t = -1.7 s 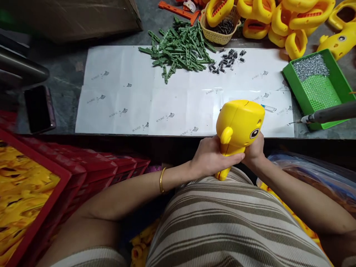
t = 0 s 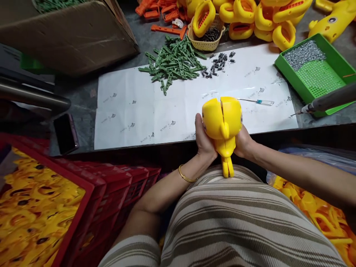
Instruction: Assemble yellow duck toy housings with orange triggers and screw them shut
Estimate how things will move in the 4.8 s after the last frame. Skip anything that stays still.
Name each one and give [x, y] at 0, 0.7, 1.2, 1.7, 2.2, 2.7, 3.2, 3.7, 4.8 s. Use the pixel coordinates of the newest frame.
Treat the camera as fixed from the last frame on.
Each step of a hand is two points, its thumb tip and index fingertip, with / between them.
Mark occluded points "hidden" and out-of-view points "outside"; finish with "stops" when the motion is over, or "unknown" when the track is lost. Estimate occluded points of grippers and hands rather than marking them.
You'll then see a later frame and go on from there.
yellow duck toy housing with orange trigger: [224, 132] [228, 139] [231, 143] [232, 132] [221, 119] [209, 123] [211, 125] [212, 123] [223, 129]
left hand: [201, 110]/[221, 111] [214, 115]/[219, 104] [213, 111]/[234, 112] unknown
right hand: [223, 121]/[222, 127] [247, 96]/[232, 101] [241, 96]/[217, 114] [247, 85]/[220, 104] [227, 118]/[220, 93] [203, 134]/[209, 109] [219, 143]/[213, 124] [216, 142]/[212, 128] [233, 129]/[226, 119]

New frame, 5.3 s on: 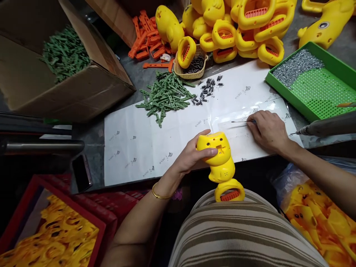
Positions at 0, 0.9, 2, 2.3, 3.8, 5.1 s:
yellow duck toy housing with orange trigger: [220, 163] [228, 170] [227, 169] [225, 169] [218, 166] [225, 150]
small screwdriver with clear and blue handle: [248, 122] hidden [239, 144] hidden [250, 128] [250, 128]
left hand: [217, 150]/[210, 131] [231, 151]/[226, 141] [227, 155]/[224, 136] [224, 152]/[219, 136] [216, 157]/[209, 134] [237, 167]/[222, 151]
right hand: [249, 123]/[247, 122] [213, 131]/[232, 138] [240, 134]/[250, 146] unknown

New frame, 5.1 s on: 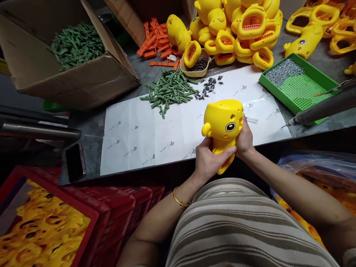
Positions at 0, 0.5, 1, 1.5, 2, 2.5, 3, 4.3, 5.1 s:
yellow duck toy housing with orange trigger: [224, 132] [221, 144] [225, 150] [228, 152] [235, 154] [219, 153] [227, 152] [220, 153] [200, 147]
left hand: [235, 145]/[221, 134] [231, 157]/[223, 143] [235, 165]/[221, 149] [236, 170]/[221, 154] [241, 179]/[231, 166] [228, 171]/[222, 158] [237, 173]/[230, 162] [230, 167]/[217, 138] [172, 140]/[185, 133]

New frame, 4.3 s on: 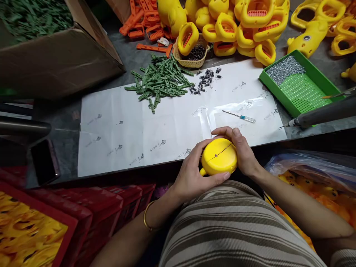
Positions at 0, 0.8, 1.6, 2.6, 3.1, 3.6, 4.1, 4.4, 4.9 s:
yellow duck toy housing with orange trigger: [219, 159] [196, 150] [216, 130] [184, 116] [196, 109] [204, 107] [202, 106] [197, 103] [196, 96]
left hand: [229, 175]/[216, 142] [164, 144]/[179, 134] [229, 147]/[215, 132] [187, 110]/[191, 111] [185, 107]/[208, 112] [196, 109]/[215, 118] [196, 107]/[213, 107] [192, 100]/[211, 101] [188, 87]/[209, 81]
right hand: [236, 129]/[213, 136] [202, 170]/[203, 150] unknown

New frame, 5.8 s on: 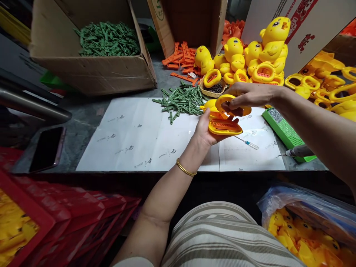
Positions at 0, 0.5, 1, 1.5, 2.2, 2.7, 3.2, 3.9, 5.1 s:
yellow duck toy housing with orange trigger: [221, 115] [222, 115] [220, 119] [219, 121] [213, 118] [209, 119] [205, 144] [222, 182] [234, 178]
left hand: [210, 107]/[230, 106] [211, 108]/[230, 107] [212, 110]/[230, 109] [211, 113]/[230, 110] [203, 112]/[224, 111] [219, 133]/[223, 126] [205, 152]/[207, 142] [222, 201]/[218, 175] [232, 162]/[229, 160]
right hand: [222, 111]/[230, 113] [223, 115]/[231, 114] [227, 125]/[234, 120] [233, 131]/[238, 125] [229, 139]/[225, 134] [228, 155]/[223, 150] [223, 174]/[228, 182] [226, 195]/[224, 177] [251, 142]/[230, 147]

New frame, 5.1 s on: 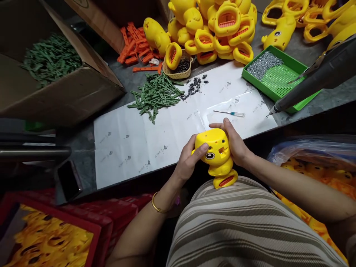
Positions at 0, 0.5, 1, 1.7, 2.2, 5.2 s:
yellow duck toy housing with orange trigger: [217, 156] [219, 151] [219, 151] [224, 149] [224, 149] [200, 137]
left hand: [207, 143]/[209, 141] [229, 162]/[222, 152] [231, 161]/[220, 155] [230, 166]/[223, 156] [232, 165]/[223, 159] [189, 130]/[197, 130]
right hand: [223, 115]/[209, 127] [228, 111]/[215, 125] [225, 129]/[221, 137] [235, 131]/[221, 135] [227, 136]/[227, 142] [211, 113]/[202, 122]

